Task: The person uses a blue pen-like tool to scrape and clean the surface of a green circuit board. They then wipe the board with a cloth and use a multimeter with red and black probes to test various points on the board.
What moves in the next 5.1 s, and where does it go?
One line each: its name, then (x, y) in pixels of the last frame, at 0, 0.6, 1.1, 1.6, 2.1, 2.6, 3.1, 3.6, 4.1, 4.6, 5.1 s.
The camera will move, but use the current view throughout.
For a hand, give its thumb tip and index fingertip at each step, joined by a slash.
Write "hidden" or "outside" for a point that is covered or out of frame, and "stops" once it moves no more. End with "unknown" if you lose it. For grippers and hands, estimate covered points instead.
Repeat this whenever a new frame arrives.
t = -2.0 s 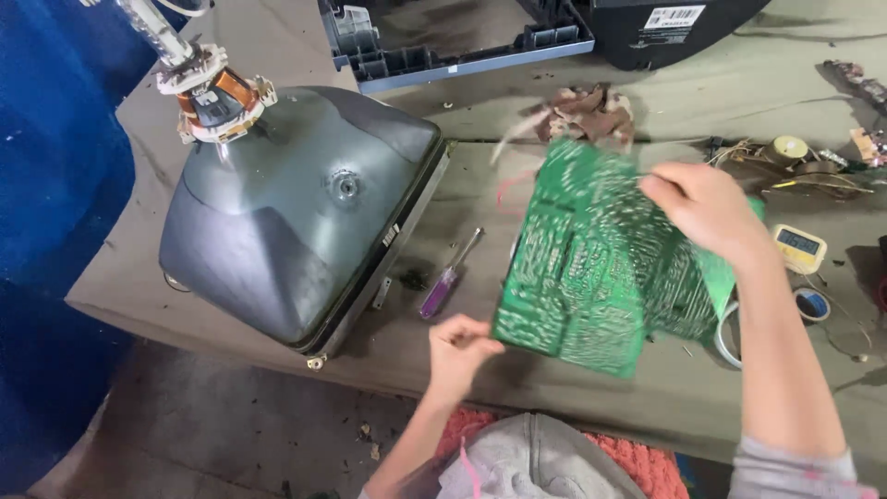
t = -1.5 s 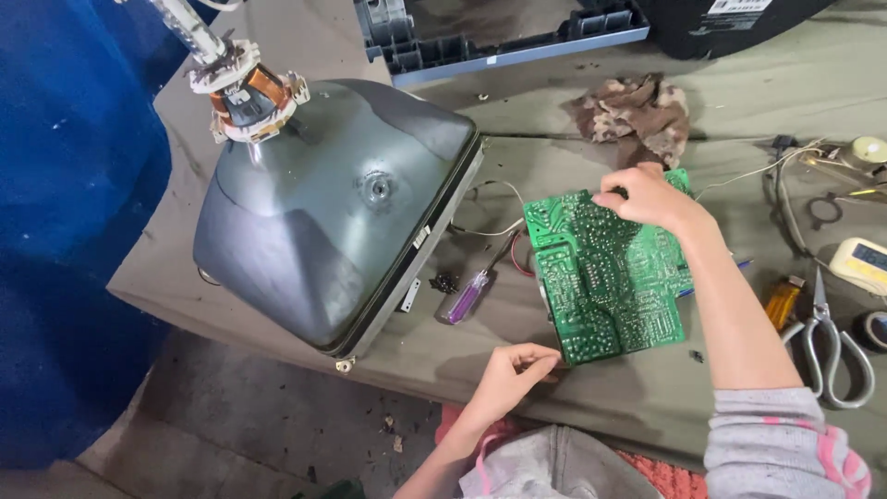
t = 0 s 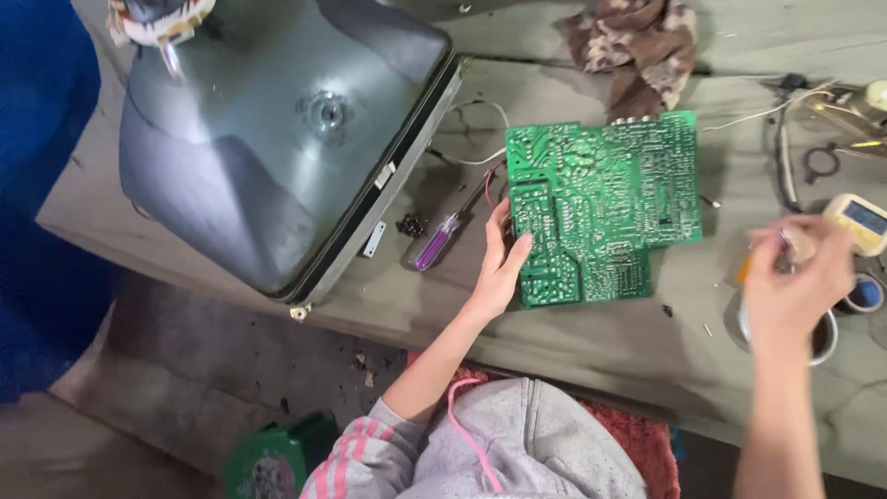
green circuit board: (601, 205) (594, 181) (585, 163) (580, 165) (572, 165) stops
blue pen-like tester screwdriver: (790, 247) (621, 282) (606, 230) (622, 256) (621, 269) (624, 262) (628, 269) (585, 288) (588, 287) (585, 290) (627, 295)
left hand: (524, 237)/(507, 201) (514, 230)/(502, 194) (509, 216)/(499, 188) (520, 223)/(495, 189) stops
right hand: (782, 235)/(794, 228) (573, 260)/(584, 260) (565, 207)/(564, 212) (579, 229)/(580, 234) (572, 241)/(571, 244) (575, 235)/(574, 241) (578, 241)/(579, 241) (540, 239)/(558, 253) (542, 235)/(556, 251) (544, 234)/(557, 260) (579, 237)/(583, 257)

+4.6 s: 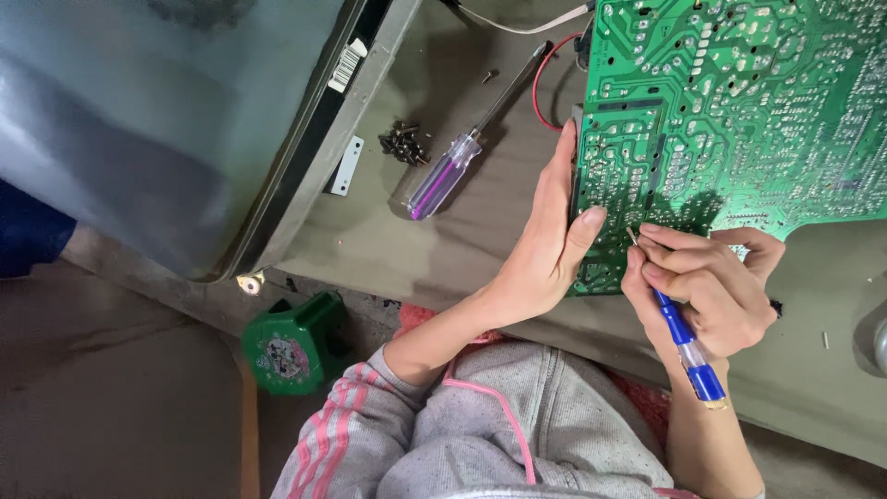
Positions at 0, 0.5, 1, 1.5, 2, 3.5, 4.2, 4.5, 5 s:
green circuit board: (735, 118) (742, 119) (762, 138) (771, 139) (747, 135) (714, 139) (727, 146) (741, 146) (748, 149)
blue pen-like tester screwdriver: (679, 326) (750, 347) (727, 364) (718, 356) (710, 342) (759, 274) (744, 325) (748, 356) (699, 381)
left hand: (594, 214)/(566, 132) (596, 210)/(566, 131) (656, 322)/(626, 212) (645, 314)/(609, 199) (636, 306)/(608, 197) (629, 299)/(596, 196) (631, 301)/(596, 204) (629, 305)/(600, 203) (618, 306)/(606, 204)
right hand: (637, 238)/(650, 296) (702, 256)/(695, 281) (696, 300)/(705, 299) (670, 287)/(682, 314) (657, 281)/(671, 305) (677, 271)/(677, 252) (654, 289)/(669, 291) (692, 289)/(710, 311) (651, 322)/(668, 338)

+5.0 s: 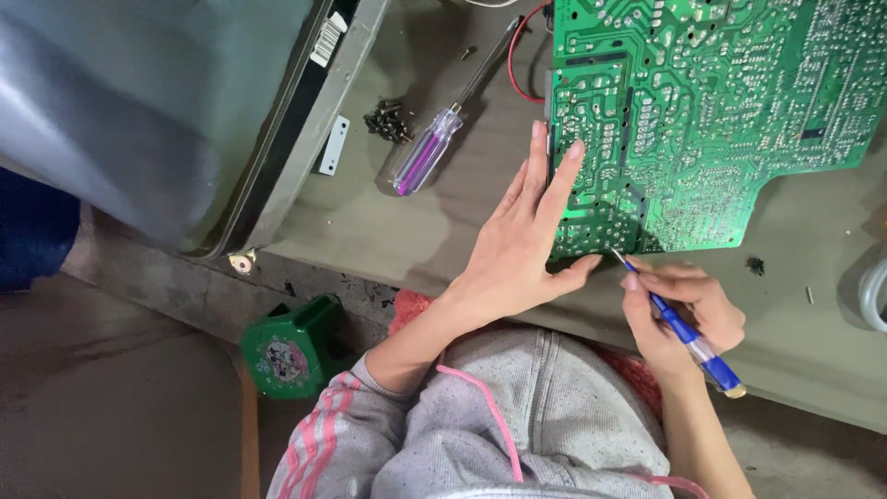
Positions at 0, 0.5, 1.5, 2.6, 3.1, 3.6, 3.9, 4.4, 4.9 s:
blue pen-like tester screwdriver: (679, 326) (669, 319) (685, 320) (675, 325) (670, 332) (652, 331) stops
left hand: (598, 259)/(575, 149) (596, 261)/(574, 150) (597, 260)/(576, 149) (599, 261)/(578, 152) (588, 255)/(610, 230) (579, 262)/(608, 247) stops
right hand: (630, 274)/(648, 288) (620, 269)/(639, 288) (630, 266)/(649, 287) (629, 264)/(651, 291) (629, 262)/(629, 293) (622, 268)/(635, 282) stops

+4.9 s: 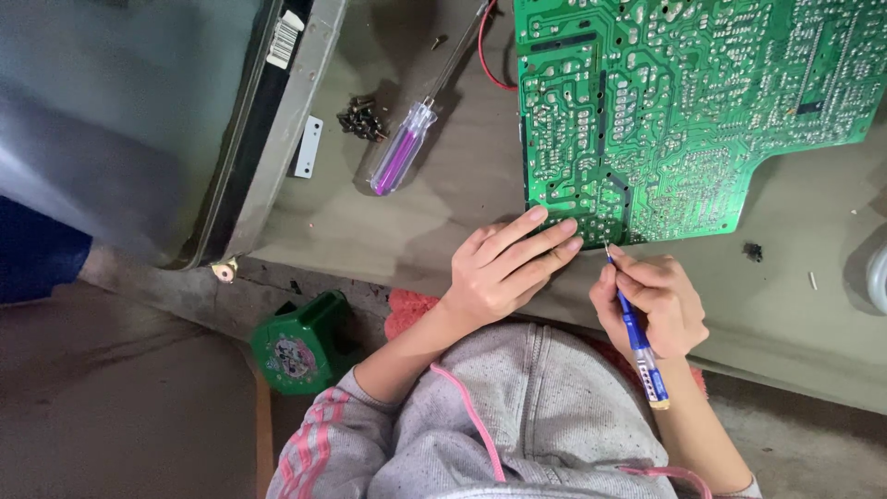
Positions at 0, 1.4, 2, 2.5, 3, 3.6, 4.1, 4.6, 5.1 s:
green circuit board: (682, 72) (670, 81) (669, 80) (664, 81) (666, 82) (673, 83) (682, 82) stops
blue pen-like tester screwdriver: (638, 333) (711, 286) (715, 297) (634, 337) (648, 341) (640, 339) (645, 340) (642, 339) (638, 344)
left hand: (553, 260)/(582, 242) (556, 250)/(566, 248) (544, 257)/(569, 246) (547, 257)/(569, 245) (545, 257)/(568, 245) (534, 268)/(587, 242) (571, 266)/(588, 240) stops
right hand: (606, 268)/(619, 280) (647, 256)/(654, 259) (644, 260)/(641, 271) (591, 269)/(618, 292) (616, 250)/(625, 295) (603, 263)/(615, 283) (617, 259)/(622, 282) (615, 259)/(619, 280) (608, 260)/(615, 286)

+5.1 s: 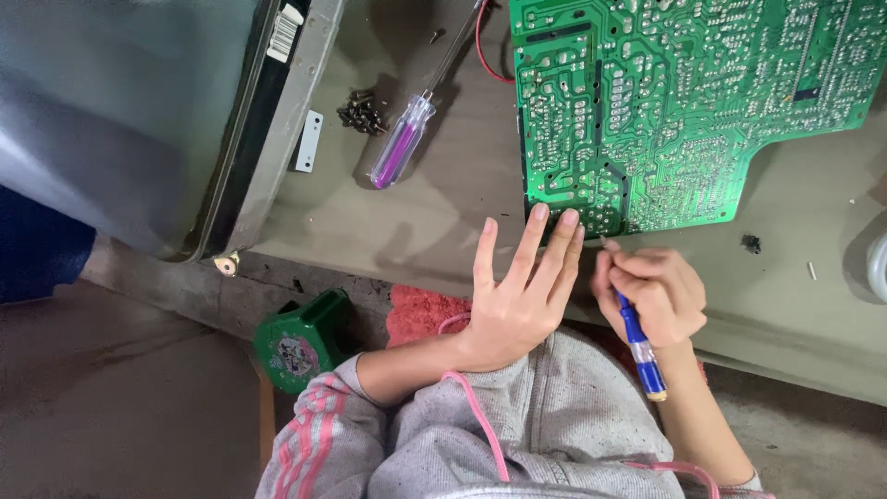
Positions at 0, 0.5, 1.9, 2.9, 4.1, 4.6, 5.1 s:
green circuit board: (679, 67) (671, 65) (682, 61) (691, 103) (720, 94) (741, 98) (732, 96)
blue pen-like tester screwdriver: (635, 330) (632, 320) (629, 322) (568, 381) (651, 355) (663, 364) (657, 357)
left hand: (568, 251)/(584, 228) (543, 255)/(581, 227) (567, 252)/(579, 232) (546, 312)/(569, 281) outside outside unknown
right hand: (605, 247)/(612, 273) (603, 246)/(613, 269) (593, 252)/(615, 267) (577, 303)/(596, 265) (682, 283)/(699, 235) (697, 278)/(716, 233) (697, 281)/(713, 234)

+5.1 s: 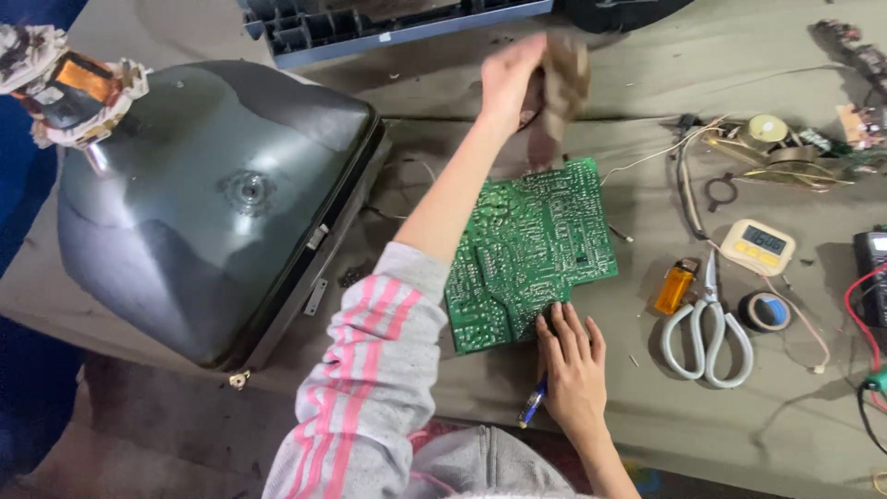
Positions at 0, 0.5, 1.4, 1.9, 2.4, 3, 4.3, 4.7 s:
green circuit board: (528, 254) (522, 252) (498, 256) (498, 256) (492, 253) (483, 249) stops
blue pen-like tester screwdriver: (534, 402) (535, 404) (594, 307) stops
brown camouflage cloth: (557, 90) (336, 120) (381, 397) (496, 415) (522, 382) (516, 373) (479, 359) (460, 336)
left hand: (543, 44)/(540, 39) (64, 47)/(67, 42) (433, 403)/(425, 396) (410, 342)/(419, 321) (444, 337)/(416, 282) (444, 350)/(412, 273) (435, 348)/(408, 278) (436, 347)/(411, 277)
right hand: (545, 349)/(540, 318) (540, 345)/(538, 322) (552, 353)/(573, 325) (601, 367)/(619, 361) (476, 325)/(474, 313) (470, 331)/(468, 324) (497, 311)/(486, 299) (467, 326)/(495, 284)

